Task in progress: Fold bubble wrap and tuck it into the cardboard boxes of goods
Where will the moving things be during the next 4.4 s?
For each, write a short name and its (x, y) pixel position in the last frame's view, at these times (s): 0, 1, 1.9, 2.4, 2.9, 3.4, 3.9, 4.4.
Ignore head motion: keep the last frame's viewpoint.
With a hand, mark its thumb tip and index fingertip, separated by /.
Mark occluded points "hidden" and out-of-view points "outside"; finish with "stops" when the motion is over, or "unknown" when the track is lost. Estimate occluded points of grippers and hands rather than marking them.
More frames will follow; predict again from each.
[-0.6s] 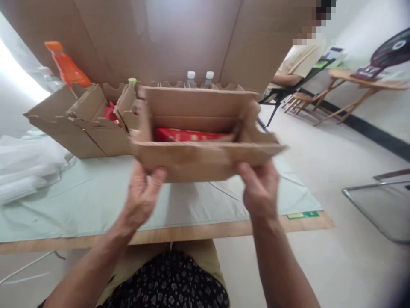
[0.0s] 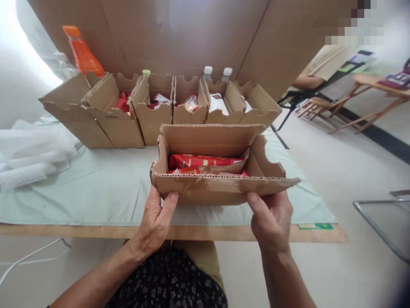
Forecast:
cardboard box with red snack packets: (215, 165) (339, 180) (292, 110) (292, 110) (292, 110) (292, 110) hidden hidden
cardboard box with white carton: (254, 107) (254, 107) (254, 107) (263, 141) (317, 224) (214, 143) stops
left hand: (176, 189)/(171, 165) (267, 229)/(271, 187) (254, 219)/(254, 201) (228, 189)/(227, 166) (239, 215)/(242, 182) (179, 156)/(177, 138) (151, 205)/(155, 192) (145, 199)/(150, 185)
right hand: (249, 188)/(255, 168) (270, 209)/(279, 199) (285, 141)/(287, 136) (282, 164)/(278, 162) (306, 248)/(311, 244) (225, 160)/(232, 153) (154, 179)/(149, 179) (37, 163)/(32, 169)

